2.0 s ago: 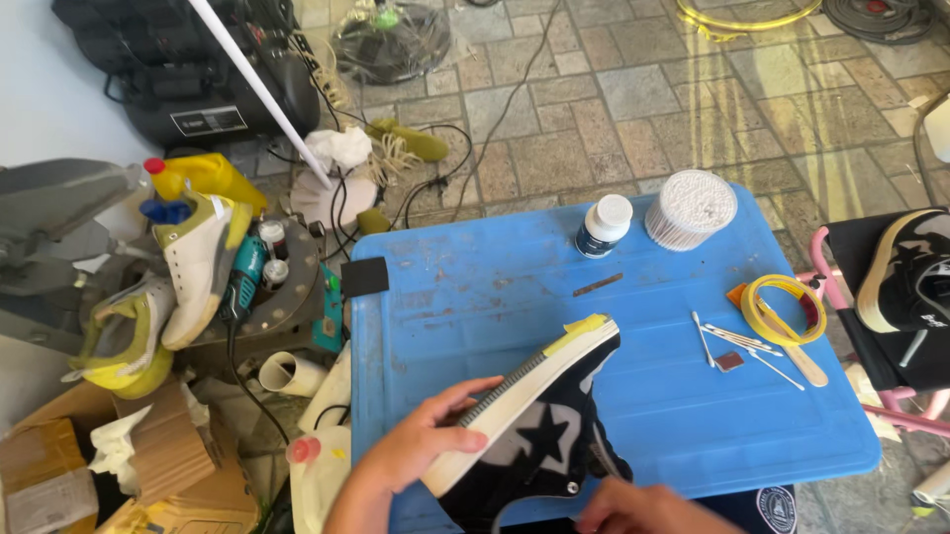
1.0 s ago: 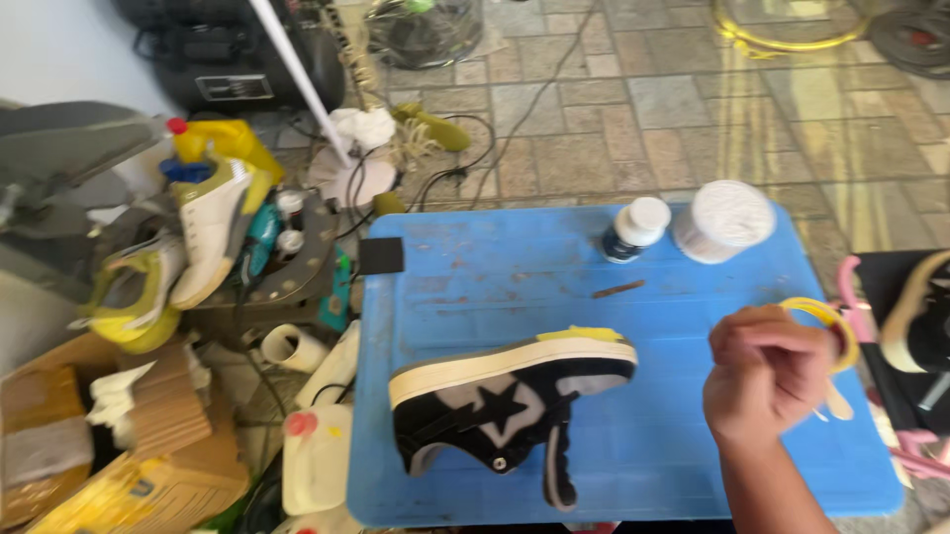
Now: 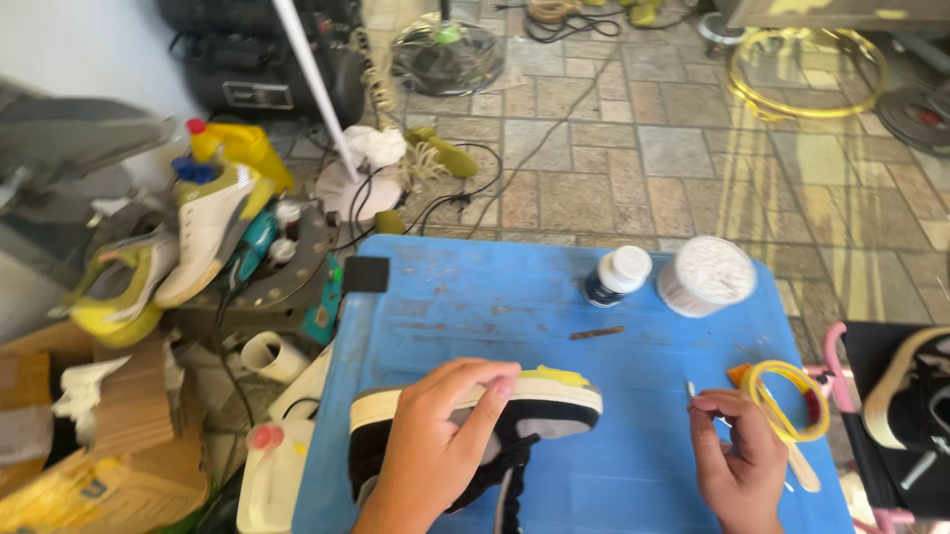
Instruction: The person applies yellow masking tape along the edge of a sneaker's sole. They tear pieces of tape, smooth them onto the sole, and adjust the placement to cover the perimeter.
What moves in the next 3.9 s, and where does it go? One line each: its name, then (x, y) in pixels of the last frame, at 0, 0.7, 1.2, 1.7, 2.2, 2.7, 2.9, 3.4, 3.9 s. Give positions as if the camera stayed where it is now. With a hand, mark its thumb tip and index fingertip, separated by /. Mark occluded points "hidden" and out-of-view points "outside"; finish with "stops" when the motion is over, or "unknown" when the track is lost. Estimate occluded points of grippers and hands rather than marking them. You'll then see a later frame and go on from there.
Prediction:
black and grey sneaker with star logo: (478, 427) (511, 436) (479, 424) (483, 430) (490, 430) (476, 425) (476, 422) (484, 419) (482, 417)
small yellow utility knife: hidden hidden (798, 396) (802, 399) (756, 386) (669, 373) (669, 396) (628, 375) (634, 385)
left hand: (508, 392)/(507, 376) (594, 445)/(616, 402) (548, 437)/(564, 395) (554, 437)/(568, 392) (559, 431)/(566, 360) (556, 453)/(560, 340) (564, 427)/(555, 335) (572, 441)/(565, 349) (574, 444)/(565, 356)
right hand: (694, 408)/(696, 398) (653, 450)/(640, 417) (802, 458)/(816, 438) (811, 422)/(822, 410) (767, 414)/(768, 391) (676, 391)/(672, 372) (672, 405)/(675, 395) (632, 389)/(629, 379) (616, 399)/(610, 381)

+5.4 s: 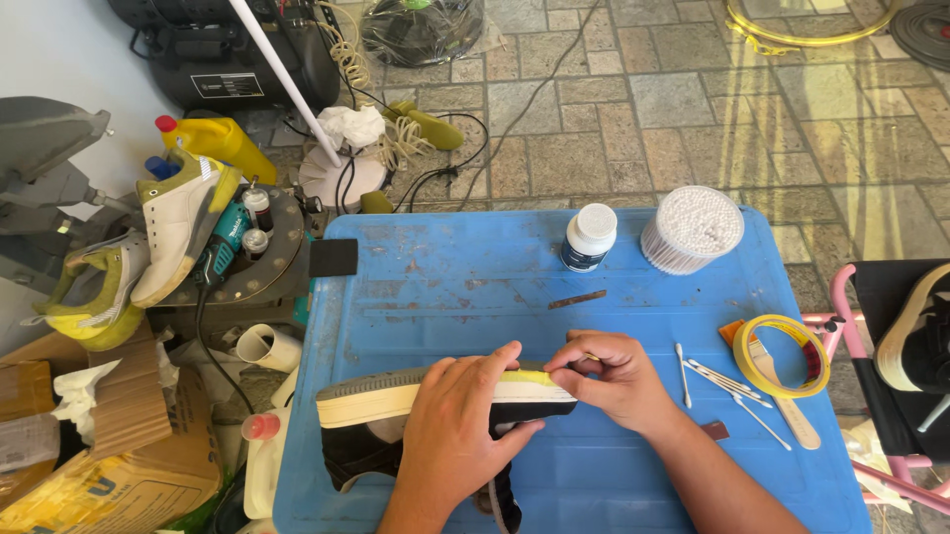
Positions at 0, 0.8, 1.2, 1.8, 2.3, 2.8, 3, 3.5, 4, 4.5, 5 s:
black and grey sneaker with star logo: (442, 418) (442, 415) (432, 420) (426, 389) (422, 374) (436, 379) (448, 369) (446, 364) (436, 375) (432, 361) (432, 361)
roll of yellow masking tape: (781, 356) (781, 356) (781, 356) (735, 339) (601, 324) (594, 330) (570, 345) (575, 348) (565, 356) (625, 340) (637, 341)
small yellow utility knife: (588, 357) (596, 357) (717, 361) (822, 378) (700, 303) (672, 353) (644, 363) (650, 356) (634, 363) (716, 312) (686, 301)
left hand: (539, 428)/(513, 342) (539, 430)/(513, 343) (526, 432)/(505, 340) (482, 445)/(461, 330) (474, 408)/(443, 303) (481, 491)/(396, 460) (442, 451)/(405, 437) (441, 431)/(406, 421) (405, 405)/(372, 397) (455, 392)/(436, 388) (614, 384)/(612, 360)
right hand: (558, 379)/(553, 373) (567, 381)/(557, 374) (668, 366)/(682, 367) (743, 382)/(792, 390) (661, 325)/(674, 326) (598, 391)/(648, 358) (561, 416)/(619, 373) (564, 397)/(621, 366) (562, 408)/(611, 370) (685, 331)/(692, 332) (670, 314)/(662, 310)

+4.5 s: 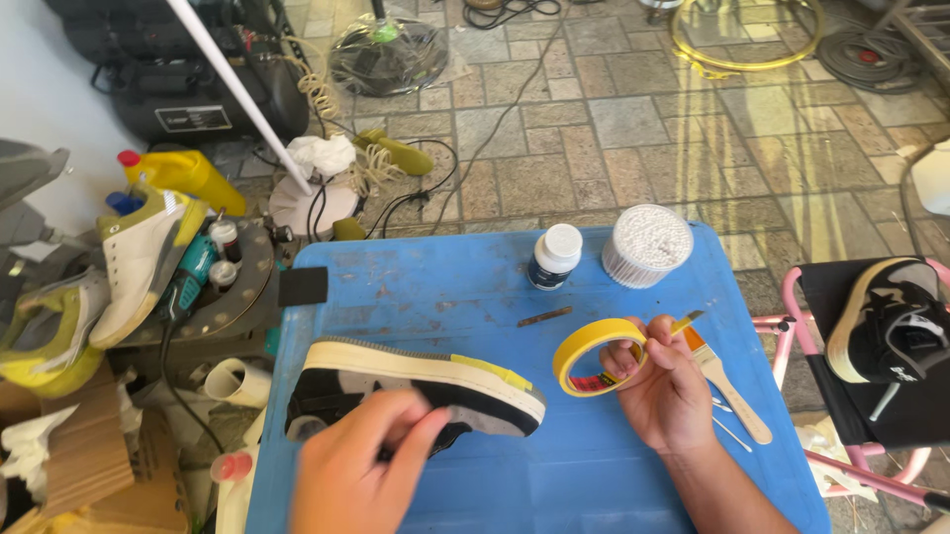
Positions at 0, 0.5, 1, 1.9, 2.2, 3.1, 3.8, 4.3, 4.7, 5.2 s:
roll of yellow masking tape: (600, 357) (611, 358) (599, 360) (664, 405) (628, 427) (606, 363) (601, 363) (601, 366) (594, 346) (594, 353)
small yellow utility knife: (681, 325) (654, 316) (639, 321) (759, 372) (710, 448) (666, 392) (641, 407) (614, 405) (617, 394) (617, 395)
left hand: (436, 423)/(417, 420) (591, 402)/(587, 379) (583, 402)/(584, 379) (602, 430)/(598, 407) (573, 477)/(538, 412) (619, 436)/(565, 403) (570, 402)/(568, 396) (574, 407)/(566, 405) (588, 409)/(560, 379) (575, 398)/(566, 394)
right hand: (654, 345)/(661, 345) (640, 329)/(632, 326) (622, 335)/(618, 335) (710, 403)/(728, 397) (673, 454)/(702, 453) (637, 407)/(663, 397) (611, 409)/(637, 408) (614, 413)/(603, 403) (620, 402)/(607, 393) (620, 405)/(606, 381)

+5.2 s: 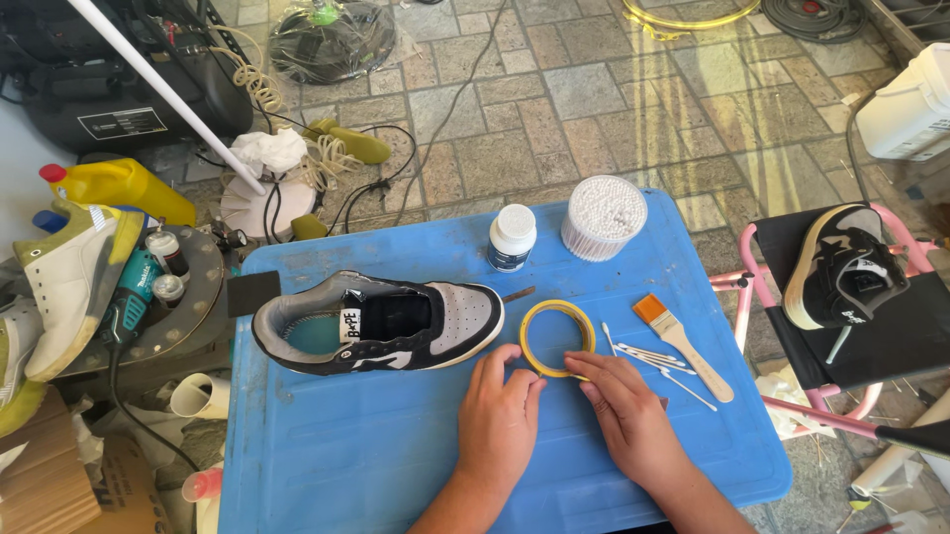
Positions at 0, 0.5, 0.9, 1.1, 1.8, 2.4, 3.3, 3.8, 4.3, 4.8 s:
black and grey sneaker with star logo: (378, 325) (378, 325) (378, 325) (378, 325) (378, 325) (378, 325) (378, 325) (378, 325) (378, 325) (373, 349)
small yellow utility knife: (582, 378) (582, 378) (576, 383) (581, 392) (580, 399) (577, 401) (610, 369) (639, 346) (628, 355) (628, 355)
small piece of yellow tape: hidden hidden hidden hidden hidden (549, 392) (465, 440) (436, 446) stops
left hand: (542, 386)/(532, 382) (554, 396)/(542, 402) (551, 397)/(537, 403) (549, 397)/(536, 402) (549, 397)/(533, 408) (549, 399)/(534, 408) (469, 439)/(455, 445) (432, 448)/(377, 405) (459, 514)/(434, 493) (398, 405)/(381, 388)
right hand: (586, 388)/(570, 365) (586, 387)/(569, 363) (580, 400)/(579, 380) (581, 404)/(579, 388) (577, 410)/(573, 393) (573, 412)/(570, 394) (619, 380)/(624, 364) (658, 358)/(655, 337) (633, 393)/(615, 352) (584, 390)/(583, 373)

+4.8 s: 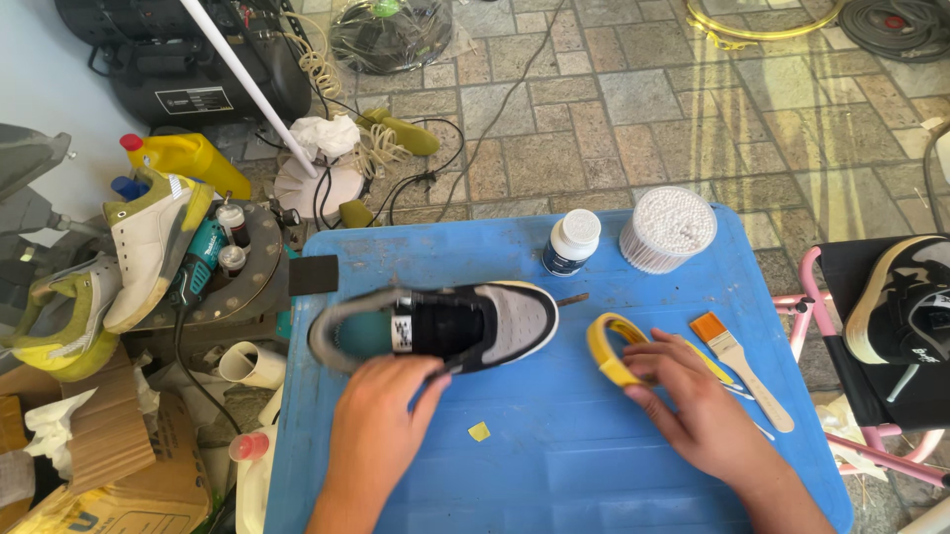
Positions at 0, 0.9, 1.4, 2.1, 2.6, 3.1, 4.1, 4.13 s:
black and grey sneaker with star logo: (433, 328) (418, 400) stops
roll of yellow masking tape: (620, 352) (575, 353) (584, 349) (596, 353) (606, 384) (602, 406) (608, 422) (607, 421)
left hand: (448, 385)/(433, 367) (517, 348)/(514, 338) (566, 359)/(559, 341) (554, 367)/(540, 358) (543, 376)/(529, 371) (535, 384)/(521, 382) stops
right hand: (632, 392)/(633, 376) (596, 386)/(583, 366) (584, 391)/(584, 365) (571, 400)/(586, 366) (595, 431)/(603, 390) (590, 441)/(579, 403) (590, 442)/(559, 404) (590, 442)/(559, 405)

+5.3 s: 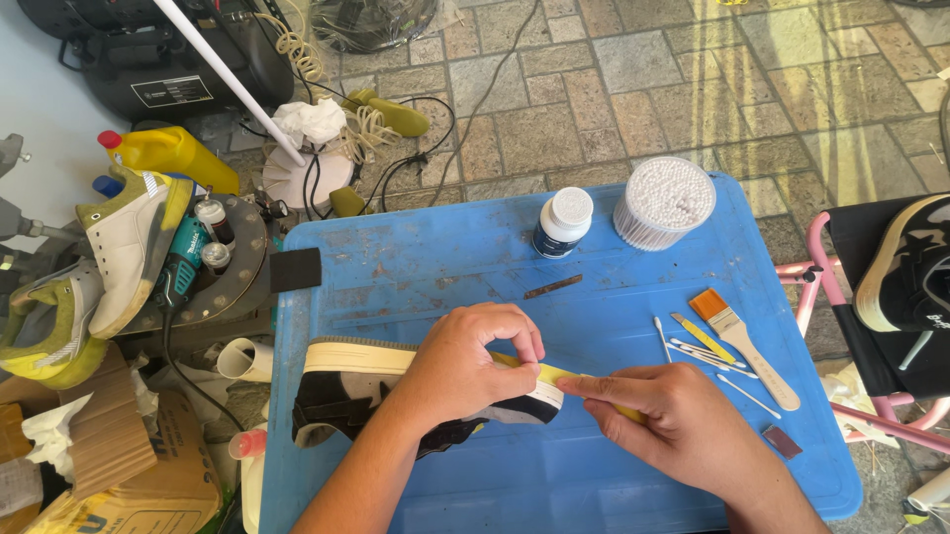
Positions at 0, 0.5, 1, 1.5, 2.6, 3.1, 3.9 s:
left hand: (534, 372)/(516, 366) (536, 372)/(518, 365) (537, 373)/(519, 366) (537, 374)/(521, 369) (538, 376)/(519, 372) (537, 379)/(519, 369) (536, 372)/(506, 349)

